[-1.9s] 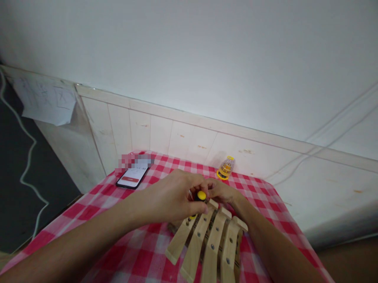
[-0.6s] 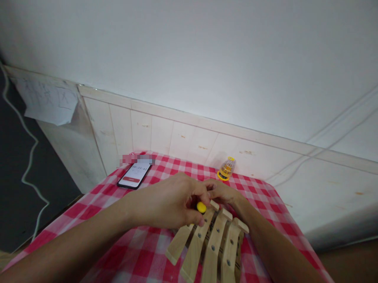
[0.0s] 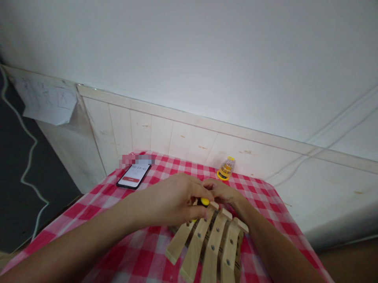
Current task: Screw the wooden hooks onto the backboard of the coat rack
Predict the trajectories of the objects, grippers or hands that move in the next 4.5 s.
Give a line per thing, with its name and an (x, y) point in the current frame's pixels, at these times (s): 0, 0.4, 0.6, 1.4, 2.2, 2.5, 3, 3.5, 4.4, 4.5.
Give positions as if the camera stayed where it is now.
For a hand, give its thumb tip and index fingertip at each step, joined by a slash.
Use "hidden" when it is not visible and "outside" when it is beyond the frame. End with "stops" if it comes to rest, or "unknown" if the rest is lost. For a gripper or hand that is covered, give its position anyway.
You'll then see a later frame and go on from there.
yellow and black screwdriver: (201, 205) (199, 204) (199, 203) (200, 197) (198, 193) (202, 195) stops
left hand: (207, 213)/(215, 214) (209, 207)/(208, 219) (207, 207)/(214, 218) (207, 202)/(207, 199) (206, 199)/(200, 191) (207, 201)/(211, 197) (204, 198)/(215, 201) (207, 200)/(207, 192) (203, 200)/(211, 197) (203, 200)/(211, 197)

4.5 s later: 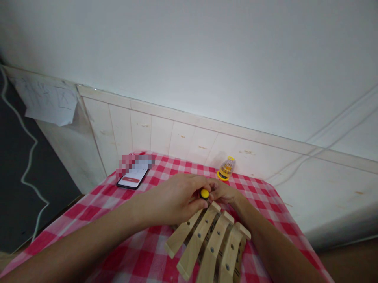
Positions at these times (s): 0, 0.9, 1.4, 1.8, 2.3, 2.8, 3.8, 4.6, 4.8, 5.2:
yellow and black screwdriver: (203, 195) (203, 195) (203, 197) (205, 195) (205, 194) (205, 193) (197, 199) (200, 202) stops
left hand: (203, 201)/(212, 198) (203, 200)/(210, 198) (200, 200)/(211, 202) (205, 198)/(213, 198) (206, 196)/(214, 197) (207, 200)/(213, 195) (211, 199)/(197, 193) (210, 212)/(199, 199) (208, 213)/(198, 199) (208, 218)/(199, 203)
right hand: (211, 201)/(197, 192) (207, 208)/(196, 194) stops

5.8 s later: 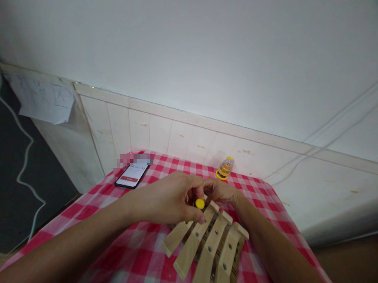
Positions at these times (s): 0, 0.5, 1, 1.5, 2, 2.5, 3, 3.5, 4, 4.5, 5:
yellow and black screwdriver: (198, 205) (199, 206) (199, 191) (198, 192) (196, 190) (199, 192) (201, 194) (202, 194) (201, 190) (203, 193) (204, 195)
left hand: (204, 220)/(200, 206) (203, 221)/(202, 206) (207, 196)/(197, 188) (208, 195)/(196, 188) (205, 192)/(193, 186) (207, 197)/(199, 191) (206, 200)/(205, 194) (205, 199)/(210, 195) (206, 194)/(204, 187) (206, 195)/(214, 195) (207, 196)/(216, 199)

